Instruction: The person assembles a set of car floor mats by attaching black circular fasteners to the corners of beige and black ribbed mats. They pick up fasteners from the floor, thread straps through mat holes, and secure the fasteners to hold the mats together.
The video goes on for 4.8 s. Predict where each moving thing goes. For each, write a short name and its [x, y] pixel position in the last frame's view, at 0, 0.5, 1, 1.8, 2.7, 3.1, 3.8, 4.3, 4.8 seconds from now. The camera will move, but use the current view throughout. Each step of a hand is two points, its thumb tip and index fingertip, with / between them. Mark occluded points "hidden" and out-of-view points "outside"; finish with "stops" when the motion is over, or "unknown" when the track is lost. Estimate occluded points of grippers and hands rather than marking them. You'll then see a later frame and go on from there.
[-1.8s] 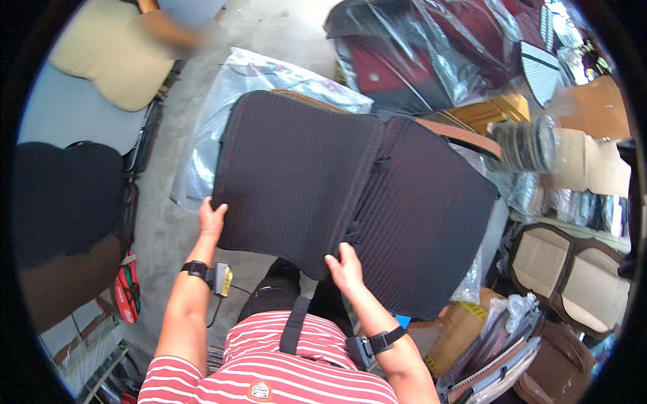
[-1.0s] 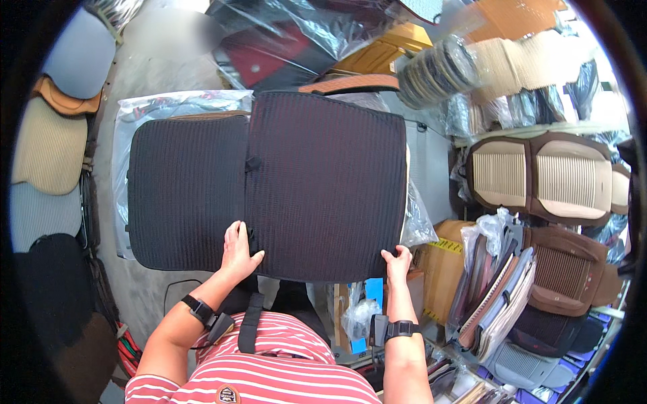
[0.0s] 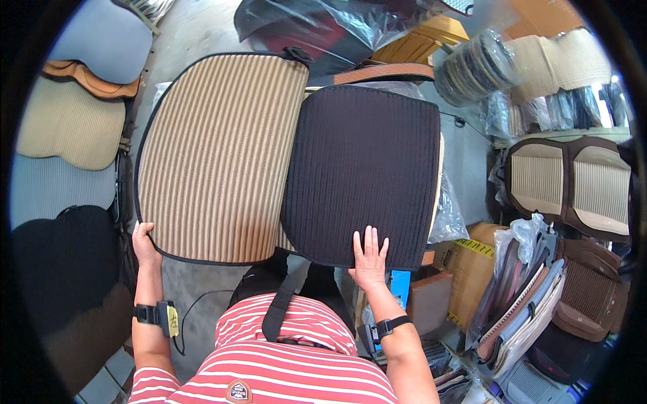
long folding beige and black ribbed mat: [313, 172] [326, 182] [339, 181] [307, 175] [352, 173] [358, 173] [333, 164] stops
square black and beige ribbed mat: [219, 171] [219, 171] [219, 171] [219, 171] [219, 171] [231, 175] [210, 179] [191, 174] [187, 174]
square black and beige ribbed mat: hidden hidden hidden hidden hidden hidden hidden [250, 161] [241, 180]
left hand: [150, 226]/[150, 217] [150, 224]/[152, 218] [170, 213]/[171, 203] [170, 220]/[171, 209] [324, 255]/[328, 242] [225, 239]/[224, 247] [185, 238]/[193, 238] [229, 237]/[215, 222] [173, 229]/[171, 216]
right hand: [352, 268]/[356, 233] [468, 261]/[460, 254] [441, 274]/[446, 267] [366, 204]/[379, 182] [395, 231]/[396, 220] [459, 233]/[436, 230] [263, 214]/[269, 206] [236, 220]/[241, 191] [245, 221]/[248, 210]

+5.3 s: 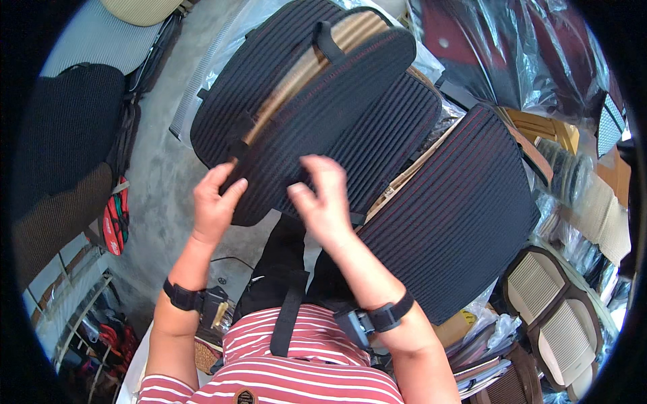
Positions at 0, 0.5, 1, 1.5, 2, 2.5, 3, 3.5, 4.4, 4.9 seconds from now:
square black and beige ribbed mat: [258, 81] [226, 76] [193, 52] [289, 71] [270, 78] [286, 92] [323, 114] [276, 64] [335, 107] [335, 107]
square black and beige ribbed mat: [323, 121] [282, 107] [254, 85] [342, 123] [330, 115] [363, 132] [389, 162] [559, 348] [451, 214] [467, 237]
square black and beige ribbed mat: [389, 141] [363, 148] [379, 186] [451, 222] [498, 254] stops
left hand: [242, 184]/[237, 166] [200, 165]/[199, 147] [165, 175]/[163, 148] [271, 185]/[271, 163] [261, 178]/[263, 162] [298, 201]/[301, 189] [275, 196]/[279, 172] [177, 149]/[177, 109] [359, 218]/[359, 203] [400, 249]/[391, 238]
right hand: [306, 188]/[324, 161] [365, 172]/[385, 176] [431, 220]/[431, 201] [480, 303]/[484, 295] [383, 261]/[382, 250] [322, 204]/[351, 177] [357, 213]/[365, 196] outside/[510, 397] [456, 308]/[461, 304] [457, 323]/[461, 314]

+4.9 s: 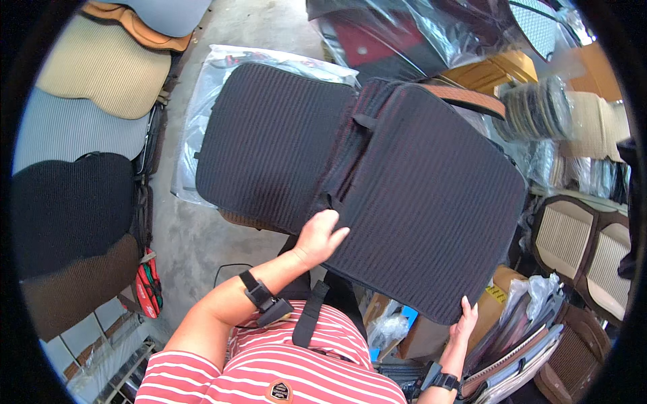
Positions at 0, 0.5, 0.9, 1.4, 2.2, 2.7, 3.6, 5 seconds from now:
square black and beige ribbed mat: [273, 141] [273, 141] [273, 141] [273, 141] [273, 141] [273, 141] [267, 140] [129, 230]
square black and beige ribbed mat: [425, 202] [426, 205] [394, 191] [400, 238] [469, 318] [455, 285] [450, 213] [270, 132]
square black and beige ribbed mat: [359, 174] [359, 174] [359, 174] [359, 174] [495, 225] [406, 178] [389, 132] [389, 132]
left hand: [346, 229]/[334, 222] [336, 235]/[334, 214] [301, 212]/[303, 203] [304, 235]/[294, 234] [410, 307]/[428, 281] [346, 223]/[348, 215] [303, 209]/[304, 214] [81, 263]/[86, 254]
right hand: [464, 298]/[469, 289] [452, 304]/[465, 292] [436, 293]/[445, 284] [417, 333]/[426, 324] [462, 363]/[470, 359] [463, 362]/[471, 358] [510, 345]/[515, 331] [360, 191]/[363, 187]

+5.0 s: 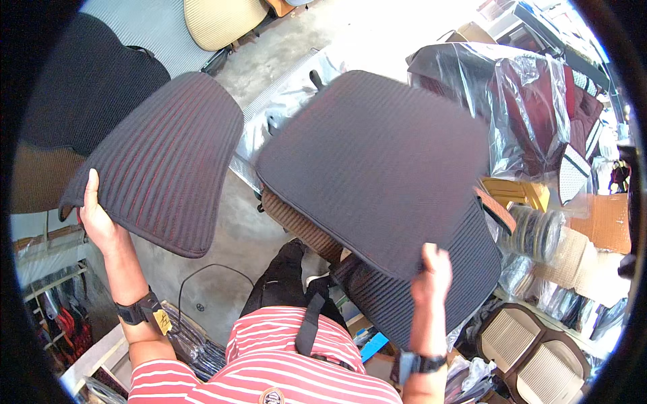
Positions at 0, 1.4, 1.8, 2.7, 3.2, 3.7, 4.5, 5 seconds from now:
square black and beige ribbed mat: [167, 167] [452, 273] [448, 272] [456, 291] [474, 288] [471, 292] [465, 289] [478, 327]
square black and beige ribbed mat: [374, 167] [345, 159] stops
square black and beige ribbed mat: [460, 273] [460, 273] hidden hidden hidden [484, 313] hidden hidden
left hand: [93, 173]/[102, 164] [367, 244]/[360, 233] [361, 271]/[353, 262] [378, 268]/[376, 247] [427, 334]/[445, 316] [426, 338]/[438, 320] [384, 275]/[385, 267] [418, 350]/[425, 340]
right hand: [425, 252]/[425, 249] [432, 335]/[439, 330] [439, 341]/[439, 335] [439, 320]/[438, 318] [440, 322]/[438, 319] [442, 324]/[441, 321] [426, 332]/[427, 326] [466, 360]/[471, 351]

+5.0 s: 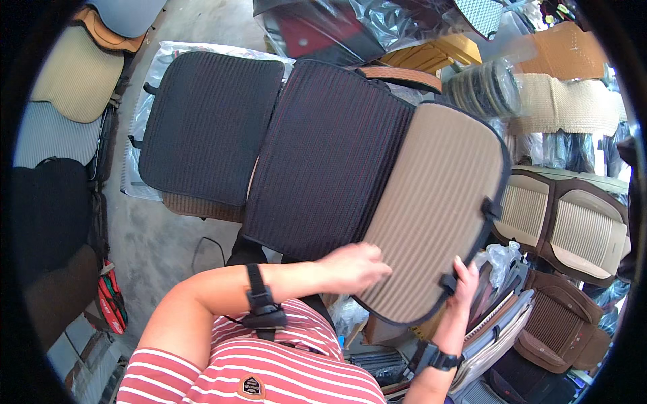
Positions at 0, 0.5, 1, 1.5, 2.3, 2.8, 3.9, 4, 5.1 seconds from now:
long folding beige and black ribbed mat: [323, 162] [348, 173] [373, 194] [277, 167] [182, 141] [353, 170] [353, 170] [353, 170] [347, 177]
square black and beige ribbed mat: [430, 212] [487, 266] [484, 307] [454, 241] [286, 154] [322, 163] [201, 116] [185, 113] [275, 128]
square black and beige ribbed mat: hidden hidden hidden hidden hidden hidden [245, 153] [234, 151] [273, 153]
left hand: [375, 274]/[379, 259] [361, 272]/[390, 241] [314, 244]/[327, 219] [137, 220]/[130, 195] [155, 200]/[150, 193] [256, 185]/[248, 185] [215, 206]/[225, 187] [203, 205]/[213, 184] [244, 202]/[251, 177]
right hand: [456, 260]/[460, 247] [520, 319]/[528, 302] [520, 362]/[529, 341] [491, 274]/[498, 265] [307, 197]/[310, 190] [398, 241]/[408, 238] [309, 240]/[328, 218] [304, 246]/[322, 218] [462, 295]/[467, 287]

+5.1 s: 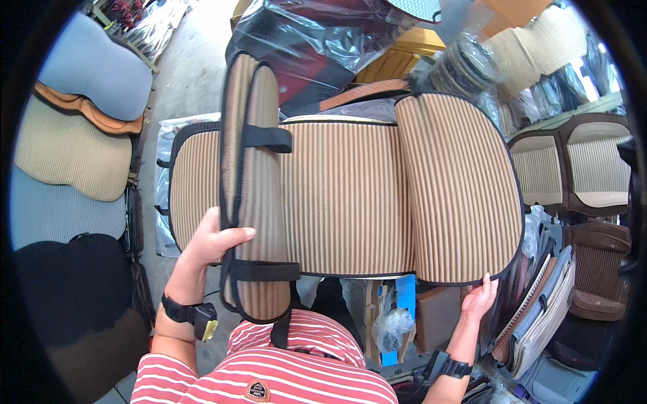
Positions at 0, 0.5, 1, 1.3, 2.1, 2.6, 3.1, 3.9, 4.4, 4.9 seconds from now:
long folding beige and black ribbed mat: [349, 197] [407, 199] [424, 191] [424, 191] [424, 191] [424, 191] [424, 191] [424, 191] hidden hidden
square black and beige ribbed mat: [235, 172] [353, 183] [358, 192] [359, 192] [397, 246] [376, 255] [379, 302] hidden hidden hidden
square black and beige ribbed mat: [265, 192] [379, 182] [395, 205] [389, 203] [395, 209] hidden hidden hidden hidden hidden
black circular fastener: hidden hidden hidden hidden [399, 368] [399, 368] [399, 368] [399, 368] [399, 368] [375, 366]
left hand: [249, 232]/[252, 214] [377, 227]/[363, 217] [382, 222]/[375, 221] [368, 224]/[369, 225] [374, 218]/[367, 212] [359, 217]/[367, 200] [339, 349]/[340, 343] [416, 337]/[418, 332] [415, 325]/[423, 320] [416, 321]/[420, 317]
right hand: [488, 273]/[491, 264] [493, 265]/[493, 263] [412, 246]/[410, 241] [390, 251]/[399, 237] [349, 361]/[349, 360] [309, 399]/[307, 397] outside [371, 381]/[374, 382] [386, 367]/[392, 367] [363, 364]/[369, 368]

